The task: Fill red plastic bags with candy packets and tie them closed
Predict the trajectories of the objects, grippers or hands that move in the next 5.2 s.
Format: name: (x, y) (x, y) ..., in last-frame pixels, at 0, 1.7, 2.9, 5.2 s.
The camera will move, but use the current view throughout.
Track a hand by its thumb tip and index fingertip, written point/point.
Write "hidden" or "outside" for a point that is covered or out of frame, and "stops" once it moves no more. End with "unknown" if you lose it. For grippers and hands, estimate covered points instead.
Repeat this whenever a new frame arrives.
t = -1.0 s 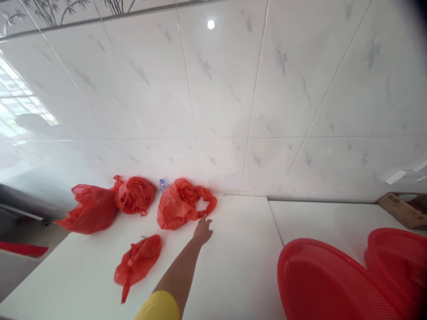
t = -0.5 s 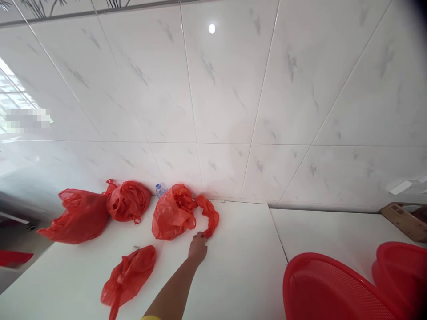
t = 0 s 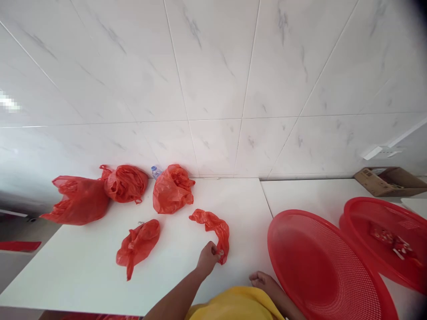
red plastic bag: (218, 229) (229, 250) (217, 243) (223, 255)
left hand: (220, 256)/(215, 253) (214, 263)/(214, 243) (202, 225)/(198, 236) (252, 305)/(257, 279)
right hand: (251, 283)/(250, 282) (238, 260)/(237, 261) (245, 255)/(248, 258) unknown

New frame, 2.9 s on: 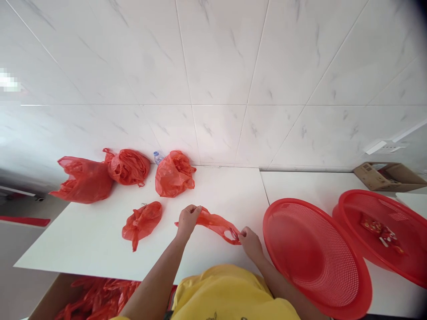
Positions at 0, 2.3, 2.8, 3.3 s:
red plastic bag: (215, 223) (221, 228) (233, 234) (227, 218)
left hand: (202, 207)/(198, 216) (245, 270)/(251, 251) (219, 232)/(222, 205) (208, 216)/(199, 201)

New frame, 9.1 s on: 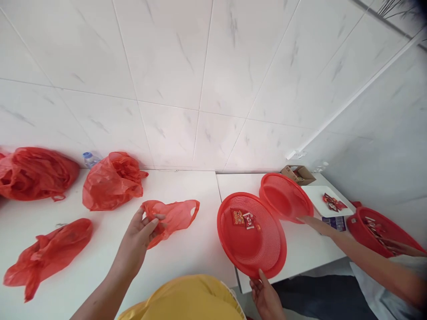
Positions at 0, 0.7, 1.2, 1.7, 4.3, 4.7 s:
red plastic bag: (171, 218) (171, 239) (181, 232) (185, 235) (185, 229) (184, 231)
orange-red snack packet: (238, 217) (238, 218) (235, 224) (242, 226) (178, 230) (177, 230)
bunch of red and white candies: (250, 220) (250, 220) (250, 220) (250, 220) (237, 226) (235, 226)
left hand: (158, 217)/(156, 208) (150, 238)/(139, 223) (165, 232)/(157, 211) (167, 231)/(163, 209) (165, 232)/(160, 212) (166, 234)/(159, 214)
right hand: (255, 269)/(256, 276) (235, 226)/(234, 223) (235, 230)/(233, 221) (244, 230)/(245, 222) (234, 228)/(238, 228) (233, 225)/(235, 227)

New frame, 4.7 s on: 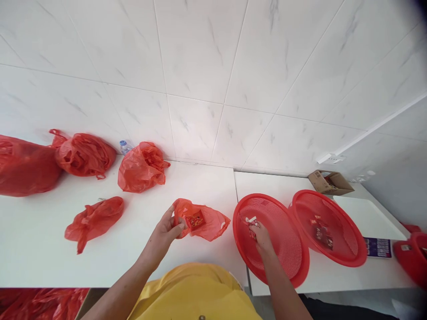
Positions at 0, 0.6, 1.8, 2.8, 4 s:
red plastic bag: (202, 221) (198, 219) (191, 217) stops
orange-red snack packet: (195, 220) (186, 220) (196, 216) stops
bunch of red and white candies: (252, 226) (193, 217) (185, 218) hidden (184, 218)
left hand: (186, 221)/(180, 201) (181, 225)/(176, 202) (157, 226)/(154, 202) (173, 213)/(180, 206) (180, 220)/(181, 215)
right hand: (249, 225)/(252, 227) (193, 224)/(194, 210) (205, 224)/(216, 205) (207, 226)/(213, 208) (202, 220)/(199, 211)

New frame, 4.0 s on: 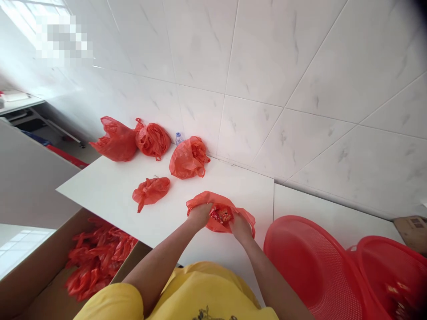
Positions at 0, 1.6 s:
left hand: (212, 214)/(213, 210) (209, 204)/(213, 203)
right hand: (231, 223)/(229, 212) (225, 207)/(224, 202)

